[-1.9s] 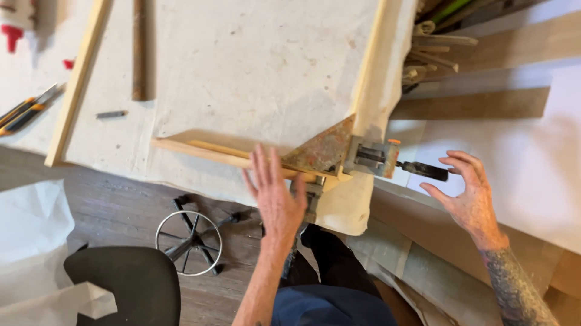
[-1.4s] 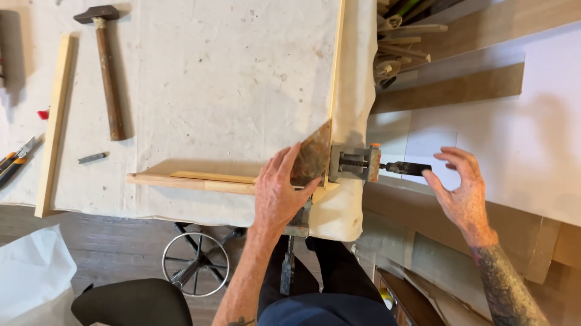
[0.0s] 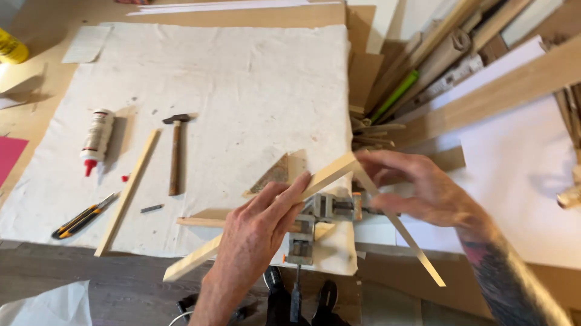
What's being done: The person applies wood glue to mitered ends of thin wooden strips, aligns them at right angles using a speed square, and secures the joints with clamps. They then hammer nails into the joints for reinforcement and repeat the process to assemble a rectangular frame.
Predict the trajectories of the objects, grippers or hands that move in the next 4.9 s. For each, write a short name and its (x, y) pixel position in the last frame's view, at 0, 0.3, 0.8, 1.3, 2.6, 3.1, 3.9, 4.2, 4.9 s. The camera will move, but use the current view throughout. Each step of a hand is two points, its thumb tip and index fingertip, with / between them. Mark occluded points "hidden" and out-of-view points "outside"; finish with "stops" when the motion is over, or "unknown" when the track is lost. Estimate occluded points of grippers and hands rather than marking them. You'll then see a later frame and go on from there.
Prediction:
L-shaped wooden frame half: (338, 168) (337, 195) (331, 207) (322, 218) (161, 226) (104, 218) (78, 227) (59, 220) (30, 217)
white glue bottle with red nozzle: (97, 138) (97, 138) (97, 138) (97, 138) (97, 138) (97, 138) (97, 138) (99, 134) outside
left hand: (300, 205)/(306, 172) (301, 234)/(307, 201) (292, 253)/(299, 225) (266, 282)/(285, 257) (91, 295)/(99, 282) (6, 295)/outside outside outside outside
right hand: (369, 206)/(354, 156) (340, 214)/(335, 187) (376, 193)/(334, 182) (380, 296)/(390, 234) (165, 208)/(171, 194) (108, 184)/(119, 180) (92, 146)/(120, 152) (83, 143)/(122, 139) outside

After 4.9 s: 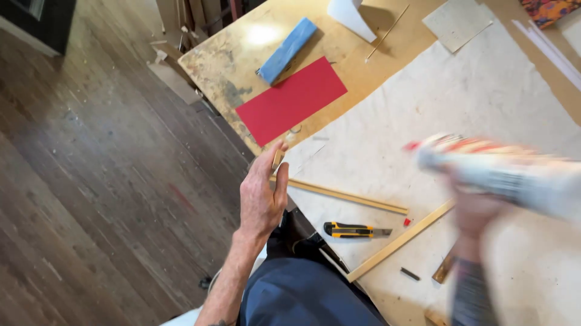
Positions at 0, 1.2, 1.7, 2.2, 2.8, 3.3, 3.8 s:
L-shaped wooden frame half: (331, 193) (344, 190) (344, 191) (345, 191) (332, 189) (332, 189) (367, 200)
white glue bottle with red nozzle: (504, 174) (395, 109) (394, 110) (397, 114) (521, 174) (547, 242) (483, 216)
left hand: (286, 164)/(281, 141) (289, 163)/(282, 136) (291, 161)/(284, 133) (292, 161)/(285, 135) (294, 166)/(252, 132) (369, 224)/(371, 212) (356, 199)/(365, 193)
right hand: (447, 157)/(483, 147) (429, 112)/(408, 76) (421, 112)/(412, 79) (417, 120)/(417, 83) outside/(562, 155) (551, 236)/(543, 231) (486, 207)/(487, 209)

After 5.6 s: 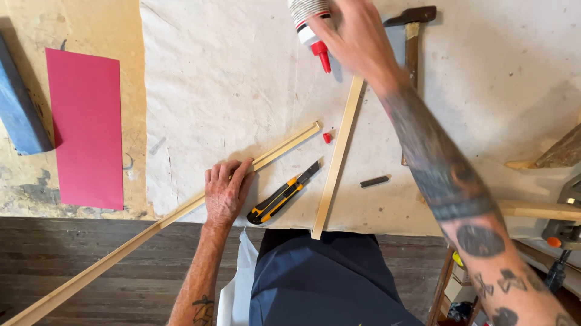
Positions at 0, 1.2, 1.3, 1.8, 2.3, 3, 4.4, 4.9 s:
L-shaped wooden frame half: (263, 161) (260, 158) (260, 159) (258, 158) (259, 158) (258, 159) (263, 152) (239, 172)
left hand: (252, 172)/(249, 159) (249, 172)/(246, 159) (249, 171)/(247, 159) (248, 172)/(244, 160) (247, 172)/(244, 159) (246, 172)/(243, 159) (247, 167)/(241, 144) (221, 171)/(207, 155)

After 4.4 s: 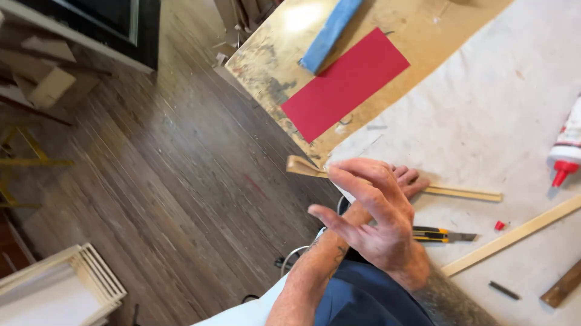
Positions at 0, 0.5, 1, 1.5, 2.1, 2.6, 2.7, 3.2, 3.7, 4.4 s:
L-shaped wooden frame half: (440, 191) (438, 189) (433, 189) (392, 194) (398, 195) (391, 193) stops
left hand: (411, 190)/(419, 172) (404, 177)/(406, 159) (392, 194)/(388, 181) (354, 212)/(345, 205) (306, 188)/(295, 174) stops
right hand: (315, 209)/(339, 171) (289, 192)/(307, 164) (295, 205)/(298, 188) (288, 197)/(309, 161) (287, 207)/(297, 176) (301, 254)/(294, 194) (306, 263)/(295, 198) (309, 265)/(297, 176) (307, 274)/(295, 176) (310, 275)/(298, 178)

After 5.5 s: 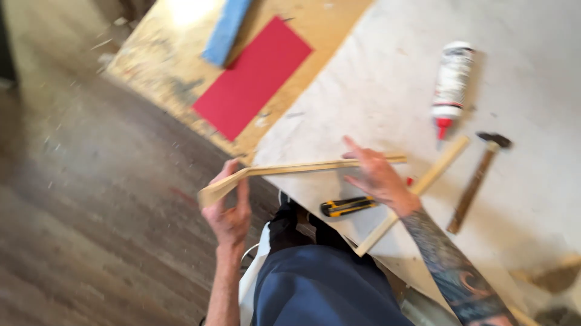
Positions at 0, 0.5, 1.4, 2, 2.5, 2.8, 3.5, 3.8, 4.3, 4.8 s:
L-shaped wooden frame half: (309, 167) (320, 171) (456, 253) (487, 210) stops
L-shaped wooden frame half: (427, 179) (427, 179) (427, 179) (427, 176) (427, 206) (402, 215) (314, 160) (324, 159) (324, 153) (325, 152)
white glue bottle with red nozzle: (452, 83) (452, 83) (452, 83) (452, 83) (452, 83) (452, 83) (461, 79) (509, 127) (461, 122) (449, 118)
left hand: (242, 176)/(235, 165) (246, 140)/(244, 130) (464, 203)/(464, 191) (408, 209)/(408, 195) (398, 223)/(416, 209) (366, 236)/(388, 218) (301, 167)/(305, 152) (309, 164)/(312, 152) (307, 159)/(313, 145) (308, 156)/(315, 143)
right hand: (345, 176)/(344, 141) (370, 173)/(373, 151) (536, 316)/(538, 298) (525, 282)/(529, 259) (496, 146)/(504, 132) outside (447, 89)/(482, 82) (483, 122)/(481, 118) (452, 119)/(453, 111) (442, 114)/(436, 110)

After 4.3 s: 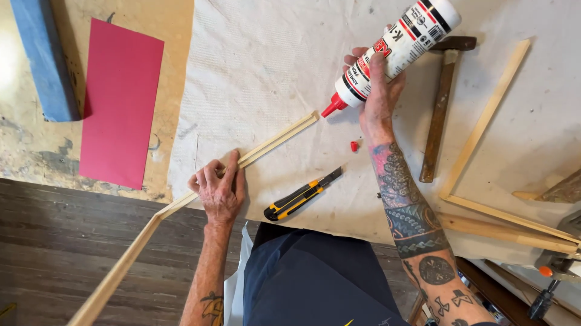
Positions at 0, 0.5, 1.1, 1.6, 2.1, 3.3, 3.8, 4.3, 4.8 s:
L-shaped wooden frame half: (252, 155) (250, 155) (247, 157) (248, 155) (186, 200) (196, 193) (210, 184) (194, 197) (190, 197)
white glue bottle with red nozzle: (395, 53) (377, 54) (374, 53) (368, 47) outside outside outside outside outside
left hand: (239, 167)/(235, 151) (236, 166)/(234, 149) (237, 165)/(234, 149) (237, 165)/(234, 149) (236, 174)/(230, 179) (257, 158)/(257, 151) (253, 161)/(247, 161) (238, 170)/(231, 159) (239, 172)/(230, 156)
right hand: (378, 56)/(386, 34) (362, 57)/(364, 42) (358, 54)/(359, 43) (354, 51)/(357, 34) outside/(35, 209) unknown

